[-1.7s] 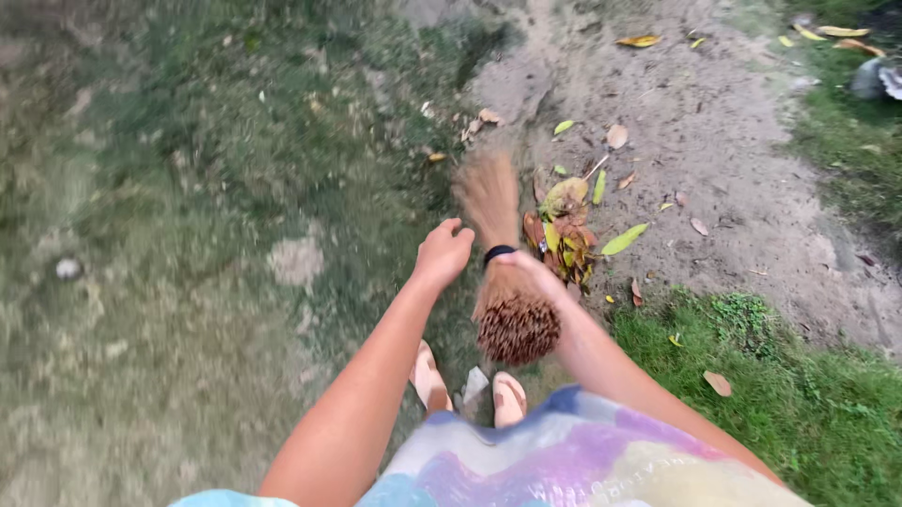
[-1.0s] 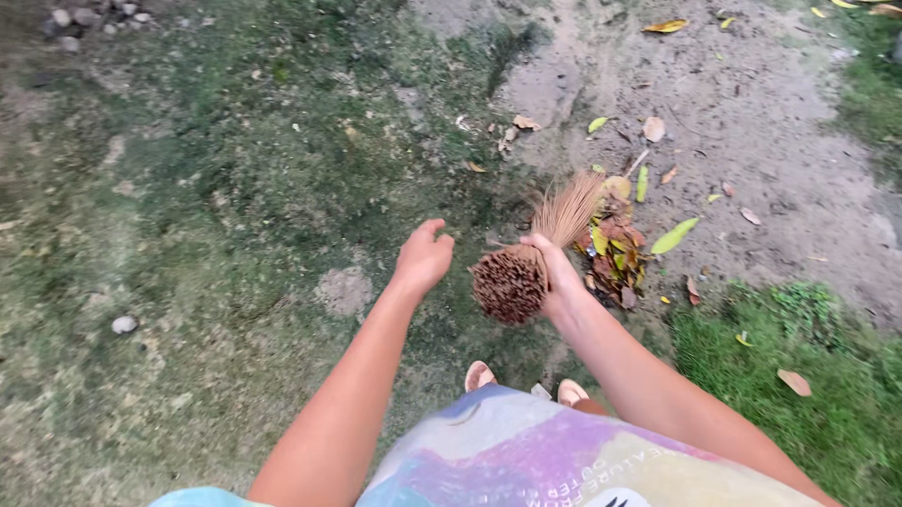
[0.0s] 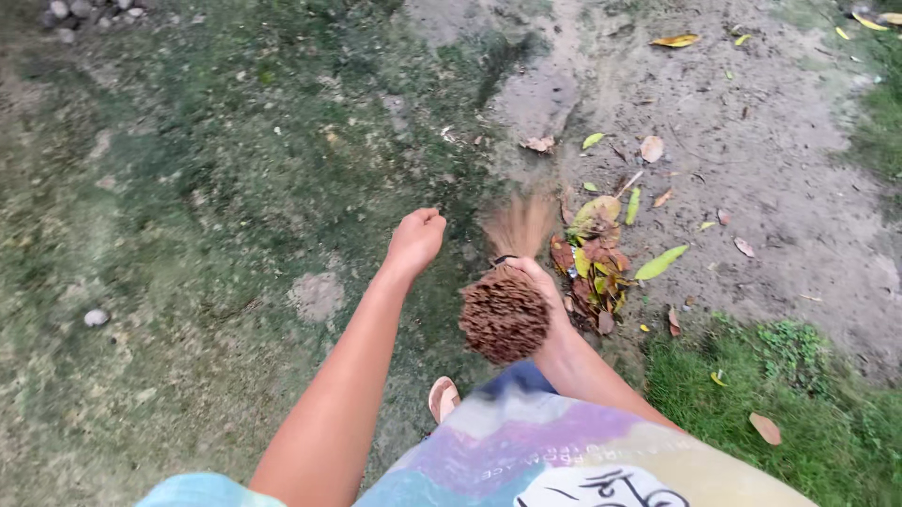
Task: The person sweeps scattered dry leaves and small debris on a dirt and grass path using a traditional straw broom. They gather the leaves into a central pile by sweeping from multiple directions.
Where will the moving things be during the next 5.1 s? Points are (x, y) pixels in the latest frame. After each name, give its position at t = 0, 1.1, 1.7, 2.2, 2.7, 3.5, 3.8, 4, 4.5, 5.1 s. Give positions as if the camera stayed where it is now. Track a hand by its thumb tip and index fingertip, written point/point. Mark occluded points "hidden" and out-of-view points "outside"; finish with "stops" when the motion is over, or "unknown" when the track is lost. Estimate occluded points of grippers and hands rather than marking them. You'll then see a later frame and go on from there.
straw broom with black band: (509, 275) (586, 265) (617, 206) (559, 184) (510, 119) (501, 64) (521, 48) (549, 21) outside outside
left hand: (441, 216)/(436, 208) (572, 233)/(564, 230) (565, 203)/(556, 194) (500, 149)/(495, 148) (494, 81)/(497, 96) (483, 42)/(487, 53) (495, 8)/(497, 19) outside outside outside
right hand: (510, 262)/(491, 272) (600, 244)/(580, 249) (621, 191)/(598, 206) (554, 180)/(547, 190) (516, 110)/(506, 121) (503, 56)/(490, 68) (530, 39)/(518, 47) (553, 13)/(535, 25) outside outside/(563, 8)

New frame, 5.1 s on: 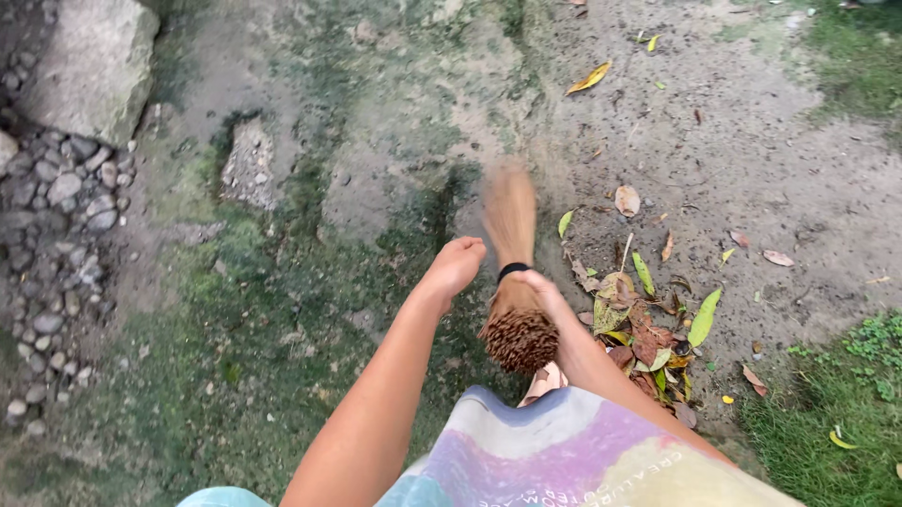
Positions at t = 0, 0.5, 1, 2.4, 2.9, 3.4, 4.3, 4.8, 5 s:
straw broom with black band: (516, 276) (608, 257) (605, 303) (566, 102) (547, 137) (626, 118) (634, 185) (614, 289) (570, 267)
pile of dry leaves: (641, 335) (641, 335) (641, 335) (641, 335) (641, 335) (641, 335) (700, 233) (707, 196) (705, 215)
crumpled white paper scrap: hidden hidden hidden hidden hidden hidden (659, 246) (659, 246) (658, 190)
left hand: (481, 249)/(483, 246) (524, 261)/(526, 259) (561, 260)/(566, 268) (562, 112)/(553, 130) (567, 128)/(565, 142) (622, 104)/(604, 142) (638, 198)/(618, 226) (642, 196)/(631, 210) (639, 189)/(634, 204)
right hand: (521, 276)/(505, 292) (613, 241)/(592, 248) (620, 279)/(596, 286) (580, 106)/(565, 108) (565, 116)/(551, 117) (607, 125)/(594, 124) (633, 204)/(616, 200) (605, 272)/(584, 271) (565, 249)/(558, 266)

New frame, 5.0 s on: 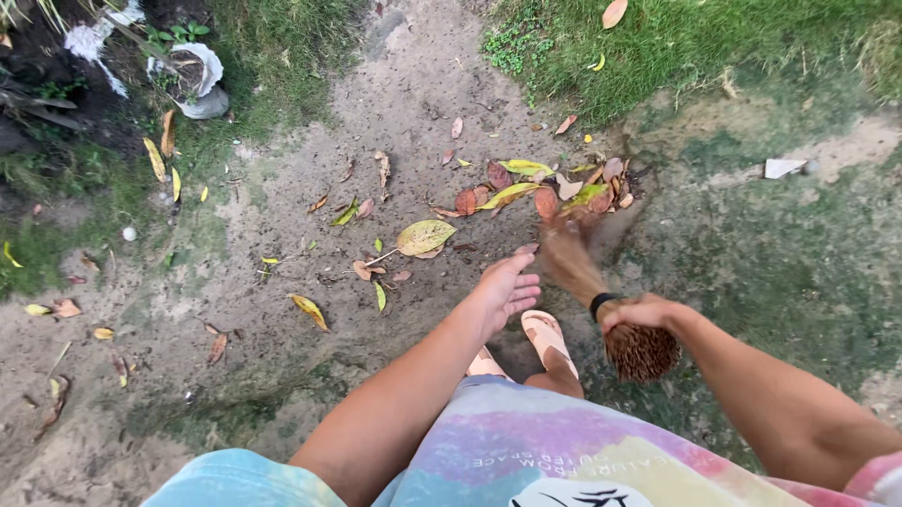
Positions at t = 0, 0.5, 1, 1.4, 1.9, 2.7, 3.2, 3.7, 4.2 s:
straw broom with black band: (607, 303) (622, 284) (609, 274) (611, 274) (649, 269) (601, 263) (474, 254) (500, 281) (379, 290)
pile of dry leaves: (521, 194) (473, 203) (470, 199) (459, 201) (479, 194) (479, 194) (420, 213) (396, 224) (328, 234)
crumpled white paper scrap: (512, 239) (375, 269) (381, 271) (381, 271) (381, 271) (381, 271) (381, 271) (381, 271) (294, 279)
left hand: (524, 257)/(523, 257) (534, 261)/(535, 262) (512, 273)/(512, 272) (565, 243)/(559, 241) (576, 253)/(571, 254) (580, 242)/(591, 246) (483, 246)/(500, 252) (481, 256)/(490, 260) (379, 286)/(395, 288)
right hand: (598, 313)/(599, 314) (646, 332)/(653, 298) (611, 299)/(623, 290) (633, 313)/(647, 289) (646, 288)/(669, 285) (597, 241)/(585, 258) (560, 226)/(552, 238) (543, 269)/(546, 284) (442, 265)/(449, 282)

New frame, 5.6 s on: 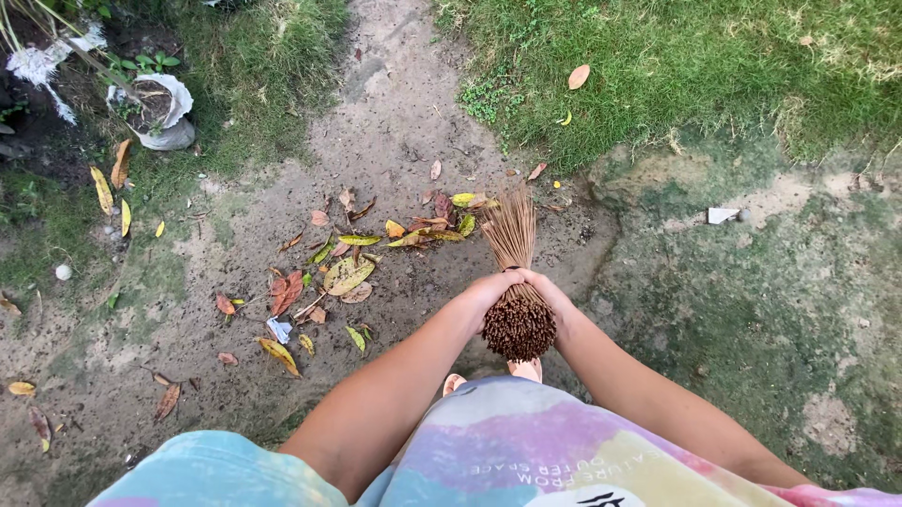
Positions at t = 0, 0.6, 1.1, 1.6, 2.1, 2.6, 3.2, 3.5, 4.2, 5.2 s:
straw broom with black band: (516, 279) (600, 257) (647, 245) (568, 258) (637, 236) (554, 193) (553, 189) (490, 195) (490, 235) (474, 244)
pile of dry leaves: (359, 253) (359, 253) (359, 253) (359, 253) (359, 253) (359, 253) (359, 253) (359, 253) (359, 253) (334, 207)
left hand: (520, 276)/(526, 283) (525, 208)/(519, 211) (573, 147)/(573, 144) (544, 137)/(548, 136) (519, 136)/(524, 135) (509, 143)/(515, 141) (470, 146)/(474, 142) (456, 150)/(458, 148) (414, 172)/(420, 167) (430, 167)/(436, 164)
right hand: (515, 270)/(504, 278) (600, 243)/(588, 252) (658, 229)/(636, 225) (564, 261)/(559, 277) (634, 242)/(633, 262) (555, 197)/(553, 208) (544, 193)/(545, 208) (497, 199)/(503, 216) (478, 237)/(481, 255) (475, 249)/(480, 262)

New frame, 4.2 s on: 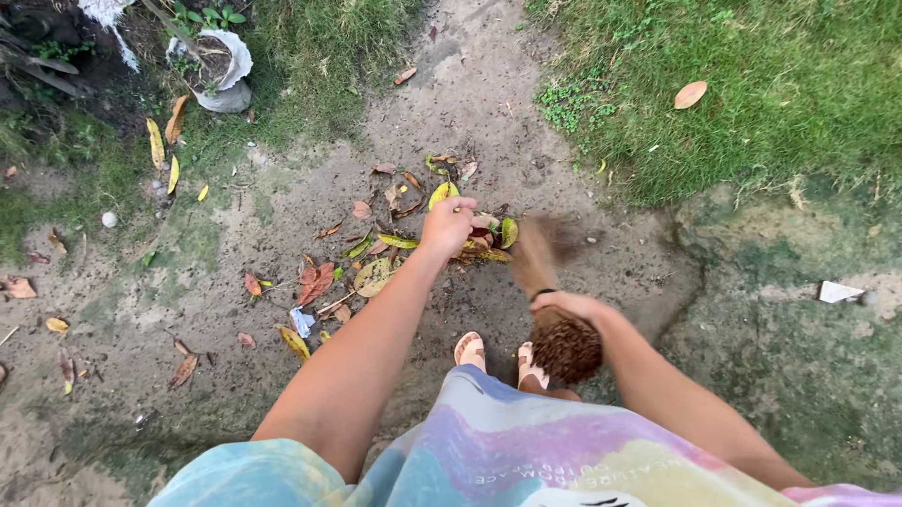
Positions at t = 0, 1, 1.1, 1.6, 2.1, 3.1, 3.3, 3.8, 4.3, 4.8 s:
straw broom with black band: (548, 301) (526, 312) (518, 312) (679, 252) (743, 179) (791, 119) (797, 123) (745, 128) (707, 140) (723, 115)
pile of dry leaves: (381, 258) (362, 239) (358, 240) (366, 244) stops
left hand: (467, 210)/(475, 203) (488, 207)/(496, 203) (493, 204)/(502, 199) (513, 173)/(524, 167) (584, 126)/(590, 120) (703, 104)/(689, 107) (695, 119)/(679, 121) (717, 122)/(705, 153) (685, 110)/(704, 125) (714, 87)/(724, 102)
right hand: (532, 303)/(532, 323) (526, 323)/(529, 334) (522, 326)/(523, 332) (673, 258)/(670, 276) (762, 184)/(735, 189) (817, 129)/(784, 127) (803, 134)/(783, 154) (755, 119)/(746, 145) (703, 106)/(693, 116) (736, 87)/(728, 95)

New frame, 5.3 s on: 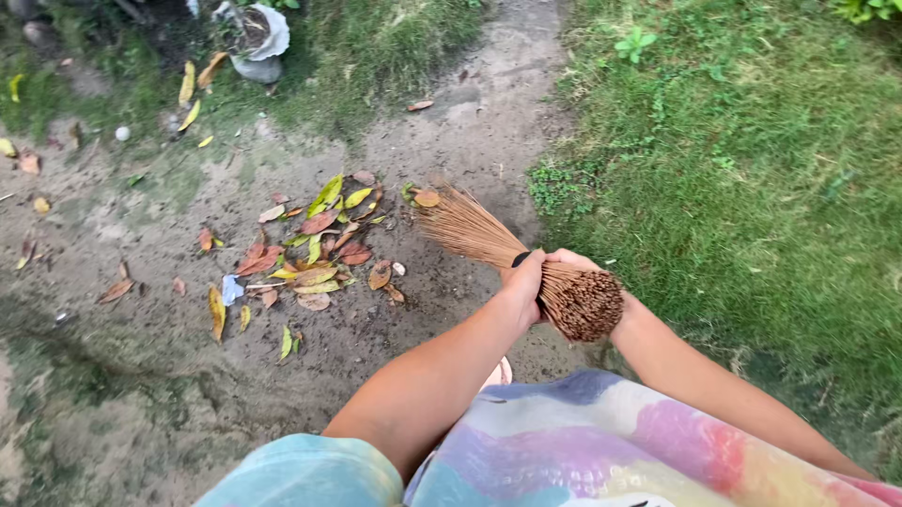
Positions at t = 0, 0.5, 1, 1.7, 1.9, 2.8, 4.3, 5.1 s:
straw broom with black band: (528, 263) (576, 234) (477, 292) (524, 264) (494, 285) (359, 242) (471, 84) (534, 52)
left hand: (539, 254)/(532, 260) (600, 242)/(593, 245) (468, 220)/(459, 220) (364, 188)/(373, 190) (351, 195)/(360, 198) (335, 201)/(346, 211) (436, 86)/(437, 96) (491, 61)/(494, 72)
right hand: (547, 254)/(531, 268) (588, 233)/(558, 241) (470, 275)/(467, 294) (518, 258)/(513, 272) (486, 277)/(485, 294) (351, 251)/(362, 257) (479, 79)/(488, 109) (544, 41)/(542, 65)

